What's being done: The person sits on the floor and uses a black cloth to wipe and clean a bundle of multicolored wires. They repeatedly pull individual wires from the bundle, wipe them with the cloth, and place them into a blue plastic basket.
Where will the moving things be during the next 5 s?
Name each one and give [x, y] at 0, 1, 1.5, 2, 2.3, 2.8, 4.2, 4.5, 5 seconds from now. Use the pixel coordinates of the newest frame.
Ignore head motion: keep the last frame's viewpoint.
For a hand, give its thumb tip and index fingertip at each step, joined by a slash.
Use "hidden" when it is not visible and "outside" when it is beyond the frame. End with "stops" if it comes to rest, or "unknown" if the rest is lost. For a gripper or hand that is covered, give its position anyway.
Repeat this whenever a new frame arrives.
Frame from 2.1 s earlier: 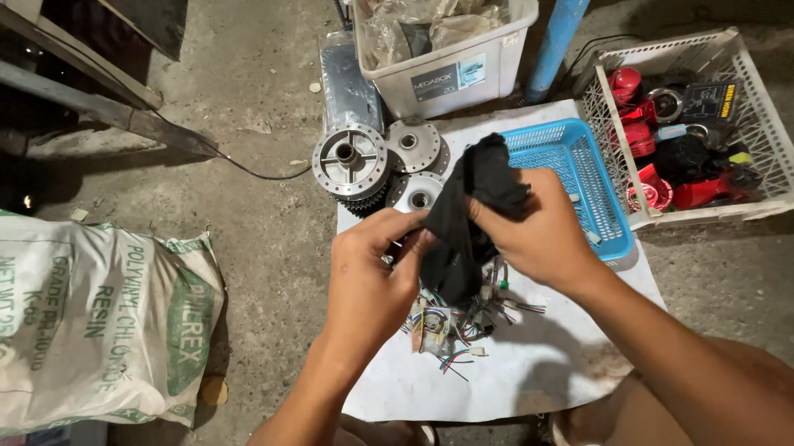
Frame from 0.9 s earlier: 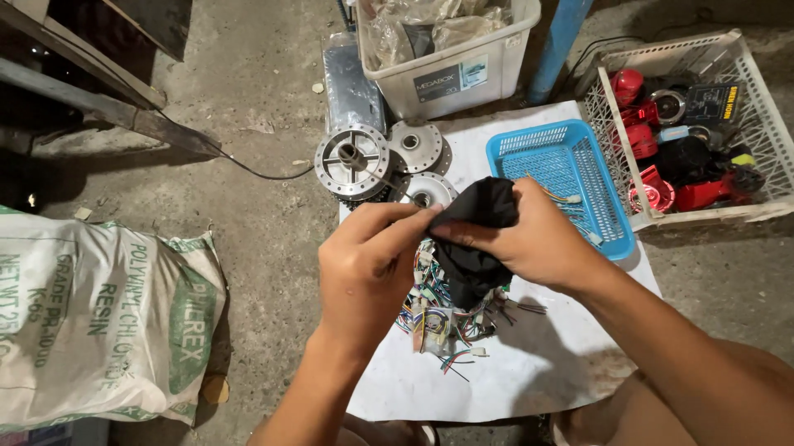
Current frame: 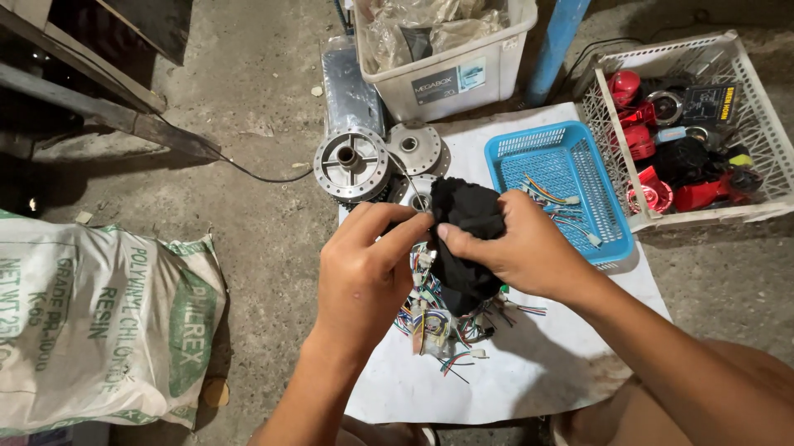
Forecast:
black cloth: [466, 242] [470, 236] [487, 221] [485, 218] [531, 181] [527, 180] [579, 254] [578, 244] [575, 235]
thin wire with black connector: [412, 186] [400, 213] [430, 202] [430, 197] [449, 171] [430, 160] [515, 210] [517, 213] [525, 217]
left hand: [408, 217]/[433, 225] [397, 204]/[404, 206] [411, 221]/[419, 202] [419, 218]/[431, 216] [407, 216]/[407, 200] [384, 202]/[390, 193] [535, 202]/[535, 207] [534, 192]/[534, 194] [536, 203]/[517, 171]
right hand: [445, 238]/[456, 246] [441, 221]/[447, 212] [470, 194]/[478, 211] [462, 200]/[465, 186] [527, 126]/[521, 132] [522, 131]/[522, 147] [579, 244]/[572, 227] [578, 230]/[571, 214] [575, 197]/[571, 184]

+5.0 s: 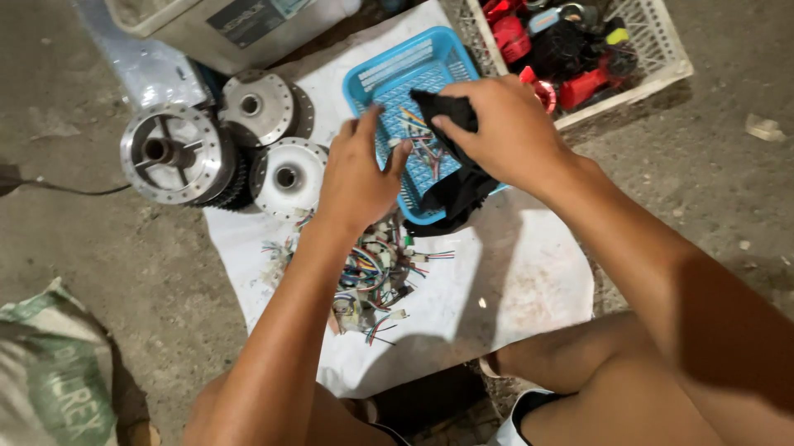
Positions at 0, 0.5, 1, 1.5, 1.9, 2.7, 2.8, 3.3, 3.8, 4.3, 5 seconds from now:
black cloth: [457, 173] [334, 211] [395, 210] [399, 215] [396, 207] [328, 204] [339, 201] [324, 176] [396, 57] [293, 182] [313, 191]
multicolored wires with white connector: hidden hidden hidden hidden [316, 229] [303, 134] [290, 138] [270, 144] [247, 155] [203, 127] [245, 140]
left hand: [407, 144]/[378, 106] [330, 233]/[323, 220] [336, 252]/[327, 236] [335, 240]/[333, 232] [335, 243]/[330, 238] [301, 221]/[296, 175] [294, 235]/[279, 182] [279, 224]/[240, 183] [236, 255]/[213, 189] [219, 231]/[218, 185] [243, 247]/[235, 206]
right hand: [446, 127]/[439, 111] [331, 218]/[330, 211] [362, 252]/[357, 236] [372, 272]/[369, 230] [373, 267]/[371, 225] [274, 204]/[272, 159] [270, 189]/[298, 149] [275, 201]/[293, 168] outside [298, 119]/[279, 141] [300, 180]/[295, 167]

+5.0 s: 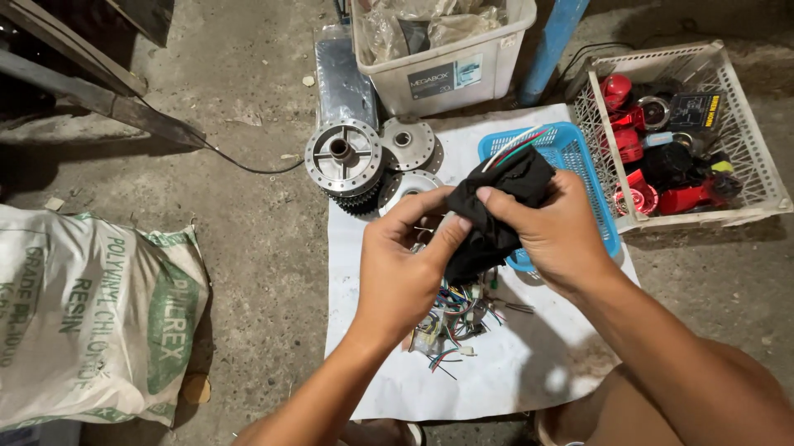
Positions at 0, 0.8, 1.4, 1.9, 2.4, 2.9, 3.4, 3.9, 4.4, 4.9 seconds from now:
black cloth: [496, 211] [546, 169] [539, 183] [466, 230] [477, 244] [455, 259] [461, 250] [472, 236] [461, 272] [469, 253]
multicolored wires with white connector: [499, 159] [459, 149] [484, 177] [457, 172] [462, 172] [407, 182] [386, 181] [384, 190] [394, 205] [395, 197]
left hand: [463, 227]/[464, 199] [445, 211]/[438, 182] [462, 226]/[465, 199] [450, 224]/[457, 206] [458, 211]/[446, 174] [423, 197]/[430, 194] [396, 188]/[409, 186] [392, 190]/[401, 185] [424, 205]/[423, 204] [425, 205]/[423, 198]
right hand: [490, 200]/[489, 190] [566, 124]/[547, 137] [560, 132]/[566, 123] [454, 256]/[446, 224] [454, 232]/[469, 259] [445, 235]/[456, 267] [453, 232]/[451, 242] [474, 205]/[467, 182] [460, 249]/[466, 236] [460, 231]/[456, 219]

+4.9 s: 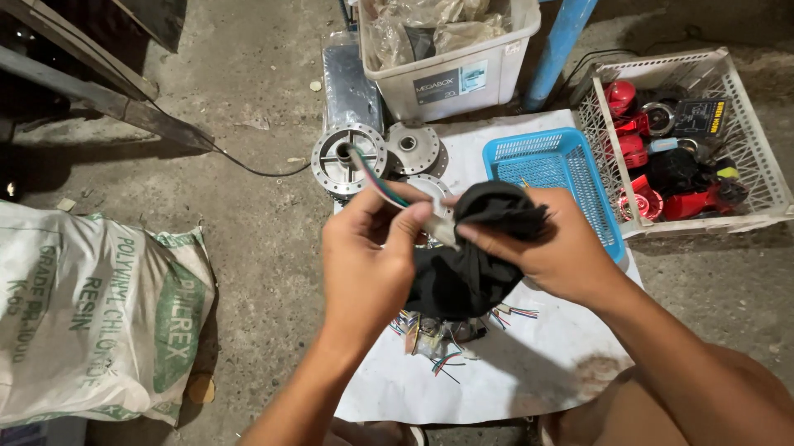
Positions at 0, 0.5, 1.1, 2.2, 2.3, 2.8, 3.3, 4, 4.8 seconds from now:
black cloth: [471, 254] [469, 267] [468, 264] [468, 262] [468, 262] [468, 258] [467, 262] stops
multicolored wires with white connector: [399, 198] [425, 205] [416, 201] [420, 200] [420, 200] [423, 200] [420, 200] [423, 204] [421, 193]
left hand: [429, 207]/[427, 200] [444, 225]/[448, 206] [443, 221]/[444, 206] [442, 223]/[444, 208] [444, 224]/[445, 211] [443, 227]/[448, 210] [441, 222]/[445, 208] [444, 218]/[451, 206] [443, 212]/[439, 204]
right hand: [463, 232]/[460, 221] [459, 266]/[466, 262] [458, 262]/[465, 259] [458, 271]/[463, 264] [452, 273]/[465, 268] [450, 262]/[472, 273] [444, 270]/[461, 271] [452, 261]/[462, 257] [446, 261]/[462, 263]

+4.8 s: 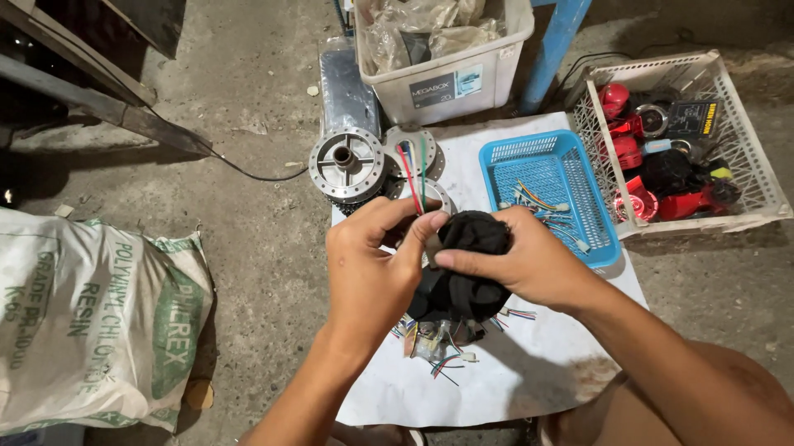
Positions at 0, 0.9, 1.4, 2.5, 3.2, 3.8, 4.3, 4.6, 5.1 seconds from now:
black cloth: [464, 266] [470, 266] [475, 268] [547, 282] [533, 283] [449, 288] [454, 292] [452, 289] [457, 286]
multicolored wires with white connector: [418, 192] [434, 198] [447, 200] [542, 195] [533, 215] stops
left hand: [439, 211]/[435, 203] [444, 220]/[444, 214] [455, 229]/[459, 218] [557, 212]/[557, 219] [484, 235]/[472, 232] [422, 309]/[417, 304] [419, 320]/[402, 300] [392, 293]/[397, 283] [407, 293]/[399, 292]
right hand: [444, 260]/[459, 262] [456, 268]/[472, 273] [462, 250]/[485, 267] [563, 246]/[577, 250] [543, 250]/[552, 236] [444, 278]/[449, 257] [466, 270]/[467, 257] [470, 279]/[469, 262] [471, 275]/[470, 261]

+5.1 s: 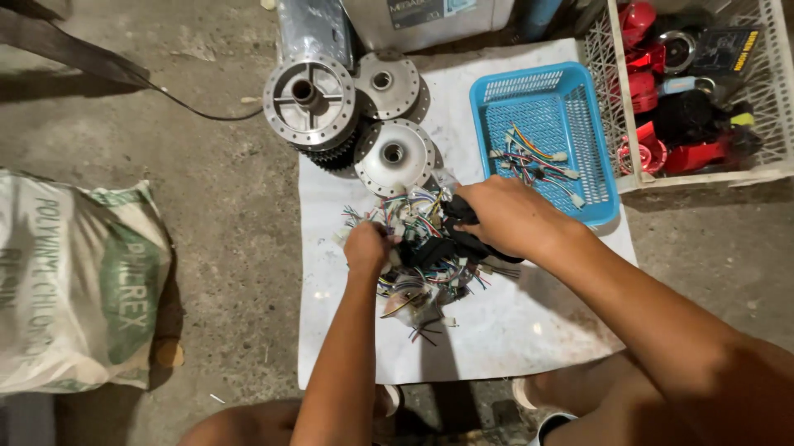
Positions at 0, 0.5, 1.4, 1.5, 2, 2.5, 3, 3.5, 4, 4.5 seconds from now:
black cloth: [452, 243] [471, 236] [482, 205] [481, 201] [488, 204] [458, 218] [443, 215] [432, 266] [418, 270] [438, 278]
red, blue, white and green wire connector: [382, 233] [392, 169] [405, 121] [404, 119] [430, 113] [368, 111] [337, 102] [341, 148] [297, 174] [306, 182]
left hand: [395, 242]/[387, 240] [405, 197]/[394, 205] [439, 237]/[443, 218] [438, 242]/[440, 220] [415, 250]/[417, 215] [394, 235]/[398, 229] [406, 227]/[406, 209] [384, 242]/[354, 159] [352, 207]/[376, 183] [363, 219]/[387, 204]
right hand: [467, 230]/[466, 214] [461, 217]/[466, 204] [448, 171]/[448, 165] [451, 172]/[460, 168] [472, 201]/[466, 175] [442, 208]/[436, 148] [423, 229]/[425, 171] [425, 241]/[414, 220] [430, 241]/[410, 231] [449, 245]/[426, 228]

